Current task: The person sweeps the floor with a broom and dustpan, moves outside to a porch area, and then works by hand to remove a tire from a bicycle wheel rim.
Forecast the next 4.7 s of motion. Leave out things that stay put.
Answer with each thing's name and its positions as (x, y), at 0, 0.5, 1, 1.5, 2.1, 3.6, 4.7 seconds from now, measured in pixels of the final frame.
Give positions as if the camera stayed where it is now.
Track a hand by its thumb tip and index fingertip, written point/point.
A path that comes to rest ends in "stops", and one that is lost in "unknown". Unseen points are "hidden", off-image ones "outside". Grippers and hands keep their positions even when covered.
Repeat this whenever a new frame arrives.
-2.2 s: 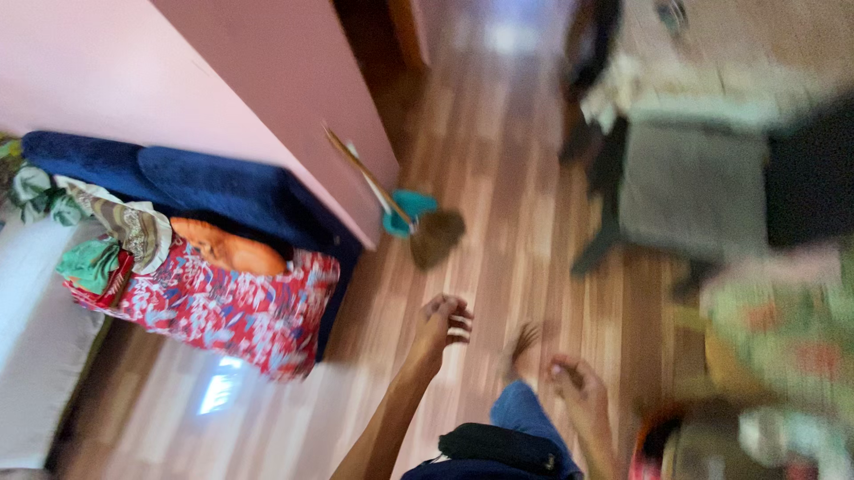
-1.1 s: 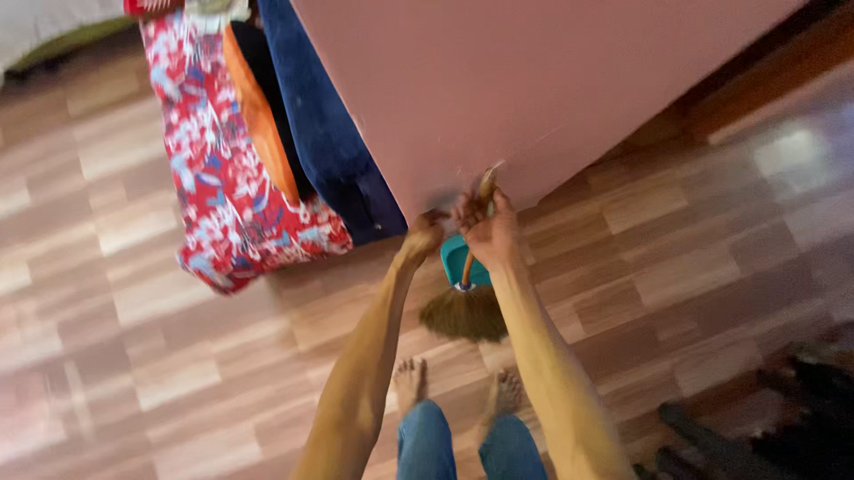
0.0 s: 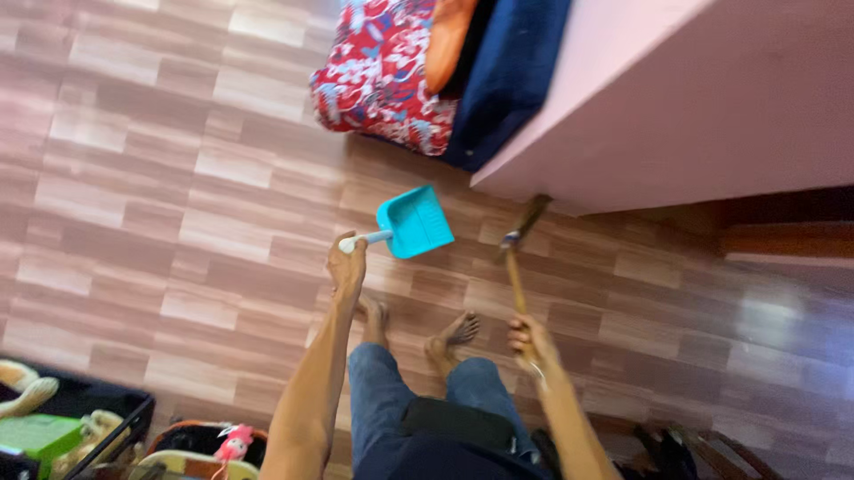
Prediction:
grass broom with wooden handle: (511, 248) (515, 267) (337, 228) (430, 216) (266, 200) (203, 274) (129, 311)
teal dustpan with white handle: (411, 224) (316, 222) (289, 227) (260, 213) (229, 226) (156, 327) (182, 359)
left hand: (365, 244)/(354, 237) (263, 243)/(254, 239) (226, 224)/(212, 219) (178, 214)/(167, 215) (122, 241)/(120, 251) (50, 380)/(51, 392) (103, 427)/(117, 438)
right hand: (519, 315)/(519, 317) (479, 265)/(474, 270) (351, 265)/(346, 261) (377, 217)/(379, 220) (256, 198)/(266, 198) (149, 286)/(156, 286) (25, 273)/(40, 274)

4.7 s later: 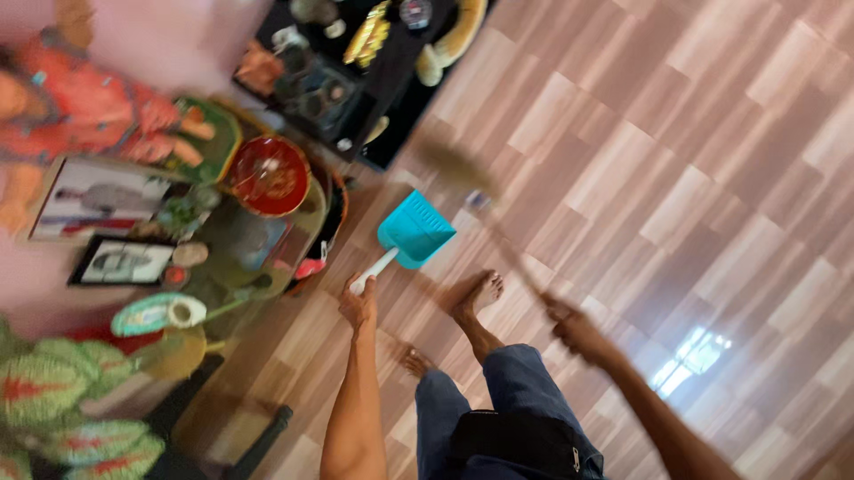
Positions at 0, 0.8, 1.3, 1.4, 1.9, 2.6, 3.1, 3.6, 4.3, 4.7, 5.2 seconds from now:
grass broom with wooden handle: (480, 205) (372, 251) (329, 321) (323, 330) (350, 296) (323, 275) (344, 337) (347, 345) (194, 427) (336, 339) (372, 270)
teal dustpan with white handle: (414, 232) (350, 283) (318, 348) (317, 354) (305, 366) (291, 377) (294, 389) (309, 402) (300, 450) (318, 418) (349, 341)
left hand: (374, 275)/(358, 272) (328, 352)/(323, 352) (304, 400)/(298, 406) (299, 402)/(296, 408) (304, 417)/(299, 420) (294, 422)/(288, 420) (299, 430)/(290, 424) (311, 452)/(302, 449) outside outside (335, 404)/(324, 399)
right hand: (552, 311)/(547, 297) (474, 321)/(466, 301) (406, 347)/(404, 330) (418, 362)/(417, 342) (400, 356)/(402, 337) (363, 353)/(371, 349) (441, 378)/(431, 357) (406, 390)/(406, 380) (279, 423)/(287, 423) (425, 350)/(430, 349) (469, 328)/(469, 321)

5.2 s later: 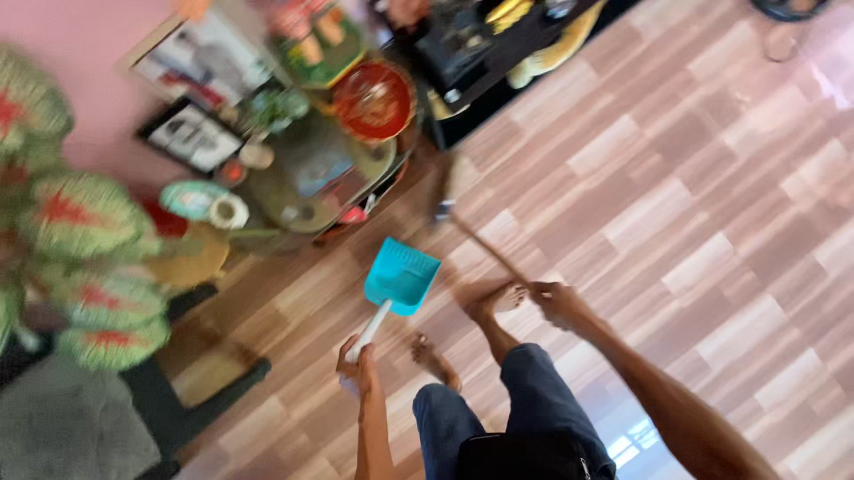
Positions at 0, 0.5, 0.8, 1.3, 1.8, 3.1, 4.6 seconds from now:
grass broom with wooden handle: (448, 215) (618, 200) (662, 147) (596, 95) (731, 79) outside outside
teal dustpan with white handle: (400, 279) (473, 215) (530, 168) (559, 124) (617, 99) outside outside
left hand: (370, 337)/(359, 330) (425, 275)/(414, 269) (473, 222)/(462, 216) (508, 157)/(502, 149) (556, 116)/(551, 108) outside outside
right hand: (533, 293)/(529, 290) (668, 263)/(668, 270) (699, 230)/(695, 236) (656, 171)/(652, 178) (750, 171)/(742, 180) outside outside

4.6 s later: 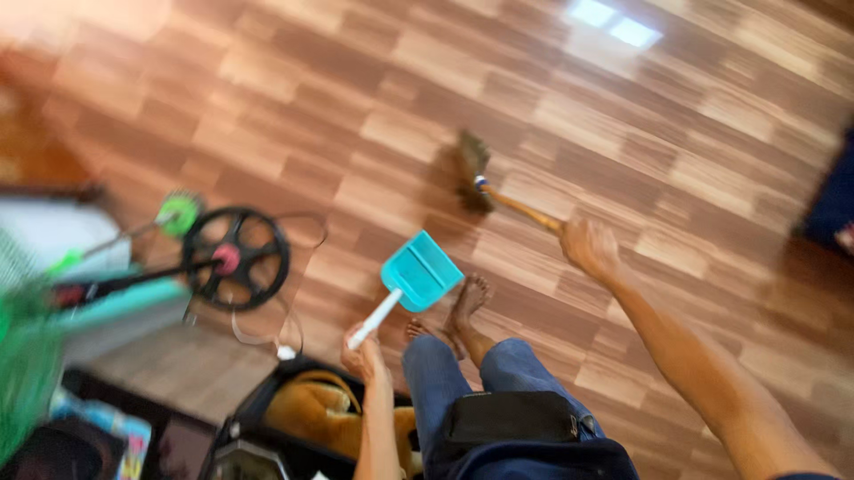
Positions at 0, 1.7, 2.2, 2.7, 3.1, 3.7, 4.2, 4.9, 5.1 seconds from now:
grass broom with wooden handle: (486, 189) (482, 138) (567, 66) (658, 73) outside (767, 7) outside outside outside
teal dustpan with white handle: (420, 273) (400, 76) (441, 47) outside outside outside outside outside outside
left hand: (374, 328)/(364, 323) (363, 96)/(359, 81) (388, 42)/(383, 30) outside outside outside outside outside outside
right hand: (569, 232)/(576, 234) (471, 194)/(454, 200) (547, 188)/(546, 189) (616, 121)/(614, 128) (552, 40)/(553, 45) (717, 46)/(704, 46) outside (851, 110)/(826, 113) (817, 60)/(798, 67)

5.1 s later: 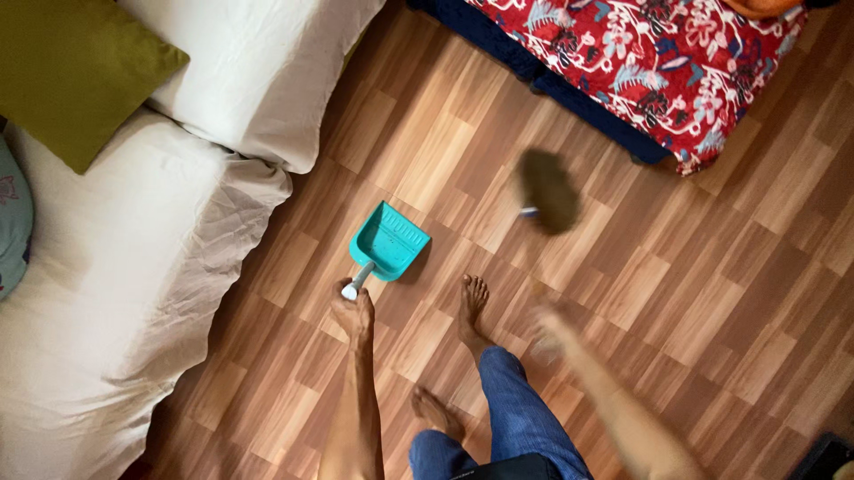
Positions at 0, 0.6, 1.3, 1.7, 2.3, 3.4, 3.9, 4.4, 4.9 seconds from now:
grass broom with wooden handle: (531, 215) (523, 166) (356, 150) (377, 95) (330, 154) (264, 316) (178, 414) (171, 438) outside
teal dustpan with white handle: (388, 243) (340, 228) (276, 218) (265, 225) (242, 268) (207, 479) outside outside outside
left hand: (361, 291)/(350, 282) (294, 290)/(291, 283) (243, 281)/(238, 275) (252, 287)/(243, 284) (252, 350)/(243, 347) outside outside outside outside
right hand: (534, 310)/(529, 306) (550, 282)/(555, 269) (430, 259)/(431, 237) (424, 147)/(426, 152) (432, 181)/(431, 190) (286, 314)/(287, 316) (229, 422)/(226, 403) (238, 407)/(236, 393) (247, 454)/(248, 439)

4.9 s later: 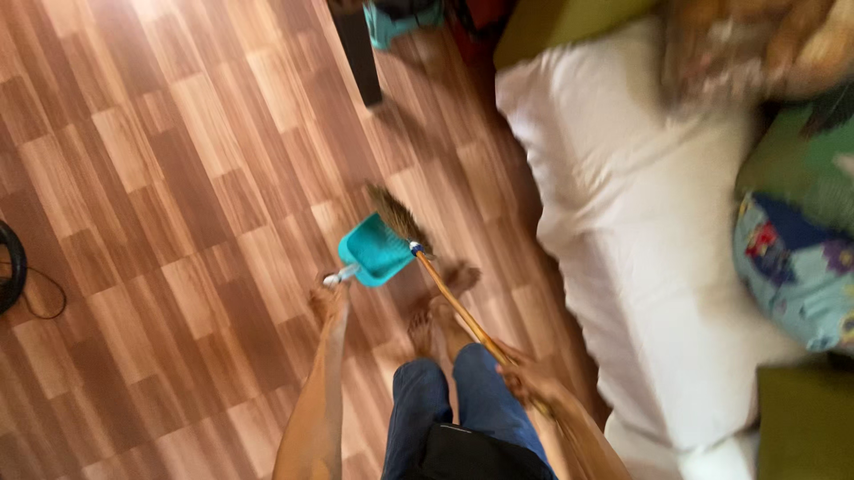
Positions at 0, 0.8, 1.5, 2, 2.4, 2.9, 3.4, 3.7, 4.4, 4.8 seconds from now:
grass broom with wooden handle: (418, 252) (394, 156) (353, 197) (394, 192) (245, 259) (234, 264) (111, 172) (143, 30) (95, 18) outside
teal dustpan with white handle: (375, 252) (329, 179) (290, 204) (222, 250) (196, 273) (169, 316) (110, 255) (77, 141) (73, 25) outside
left hand: (345, 281)/(336, 275) (312, 227)/(302, 226) (280, 249)/(271, 242) (218, 303)/(209, 290) (196, 324)/(185, 314) (172, 357)/(160, 354) (89, 319)/(84, 319) (48, 205)/(45, 206) (58, 52)/(51, 54) outside
right hand: (498, 365)/(494, 338) (496, 214)/(482, 201) (446, 240)/(440, 233) (416, 244)/(412, 253) (354, 306)/(354, 311) (297, 291)/(303, 304) (231, 277)/(236, 248) (231, 164)/(243, 140) (170, 78)/(176, 84) outside

